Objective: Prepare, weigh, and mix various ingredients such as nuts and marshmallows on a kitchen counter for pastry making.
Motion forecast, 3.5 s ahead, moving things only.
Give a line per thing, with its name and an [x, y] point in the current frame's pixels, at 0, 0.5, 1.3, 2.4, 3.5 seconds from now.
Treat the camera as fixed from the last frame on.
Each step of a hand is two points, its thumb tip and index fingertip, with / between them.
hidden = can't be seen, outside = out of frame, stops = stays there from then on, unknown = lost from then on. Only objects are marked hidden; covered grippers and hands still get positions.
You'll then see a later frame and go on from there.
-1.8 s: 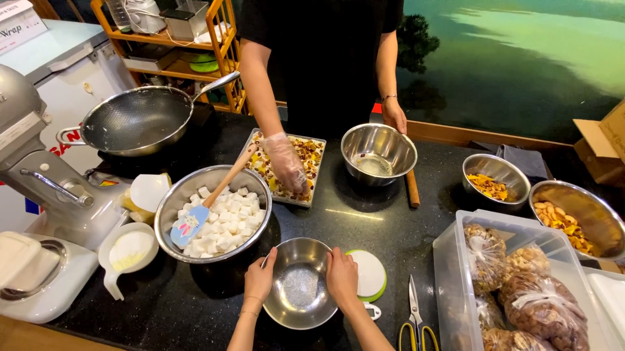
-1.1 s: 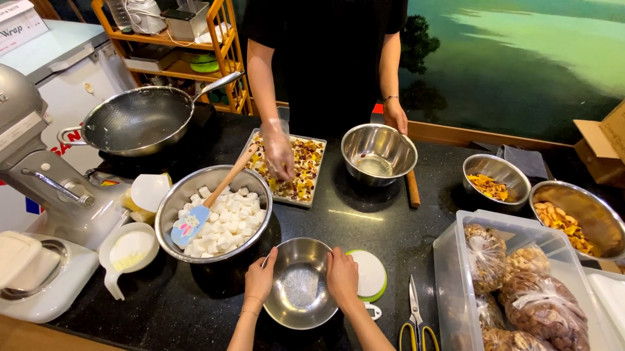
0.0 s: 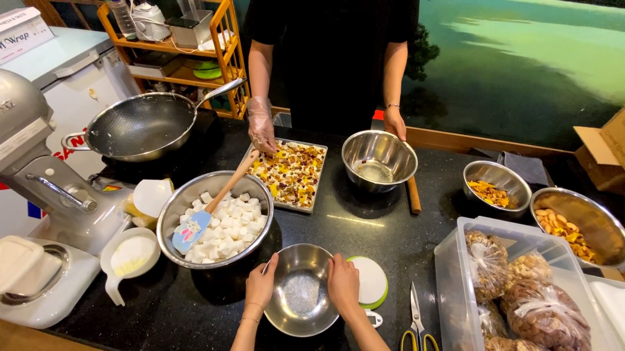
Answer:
right hand: [330, 260]/[331, 269] [330, 260]/[330, 269] [330, 260]/[330, 269] [327, 263]/[331, 267] [318, 189]/[348, 159]

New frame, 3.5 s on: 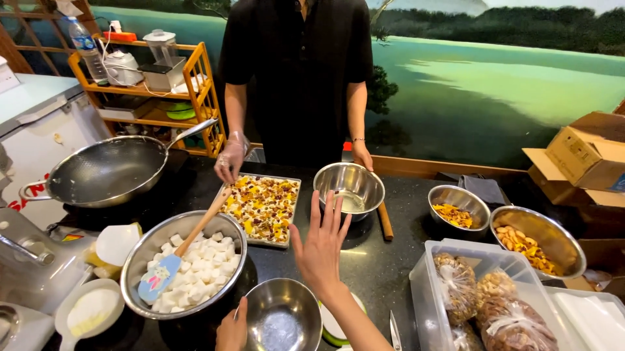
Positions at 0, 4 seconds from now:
small empty steel bowl: [279, 318] [278, 305]
right hand: [291, 224]/[317, 192] [292, 290]/[306, 264]

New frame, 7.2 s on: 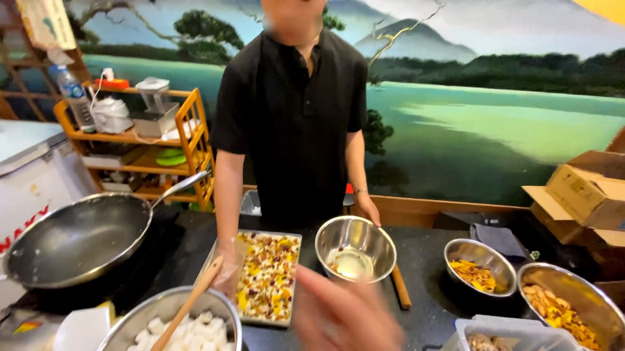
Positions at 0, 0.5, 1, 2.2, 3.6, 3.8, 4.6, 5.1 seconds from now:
right hand: [305, 298]/[297, 265] [152, 303]/[149, 285] outside outside unknown

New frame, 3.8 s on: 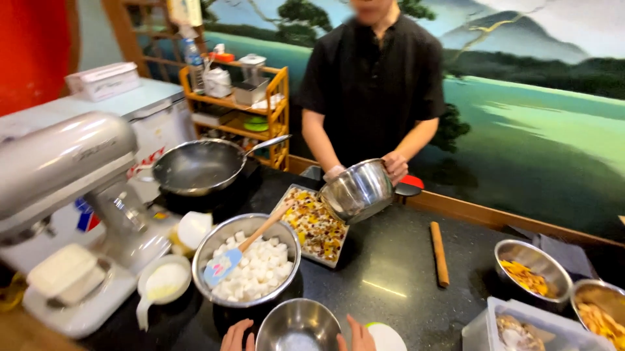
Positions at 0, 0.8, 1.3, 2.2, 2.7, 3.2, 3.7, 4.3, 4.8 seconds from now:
small empty steel bowl: [299, 331] [299, 343] stops
left hand: [249, 334]/[252, 324] [224, 326]/[226, 316] [210, 283]/[210, 271] [292, 339]/[290, 301] [298, 333]/[293, 295] [296, 331]/[293, 294] stops
right hand: [339, 332]/[348, 312] outside/[334, 341] [306, 333]/[326, 318] [331, 324]/[334, 323] [333, 325]/[335, 327] [333, 325]/[334, 329] [333, 325]/[335, 328] [333, 325]/[333, 327] [335, 324]/[330, 320]

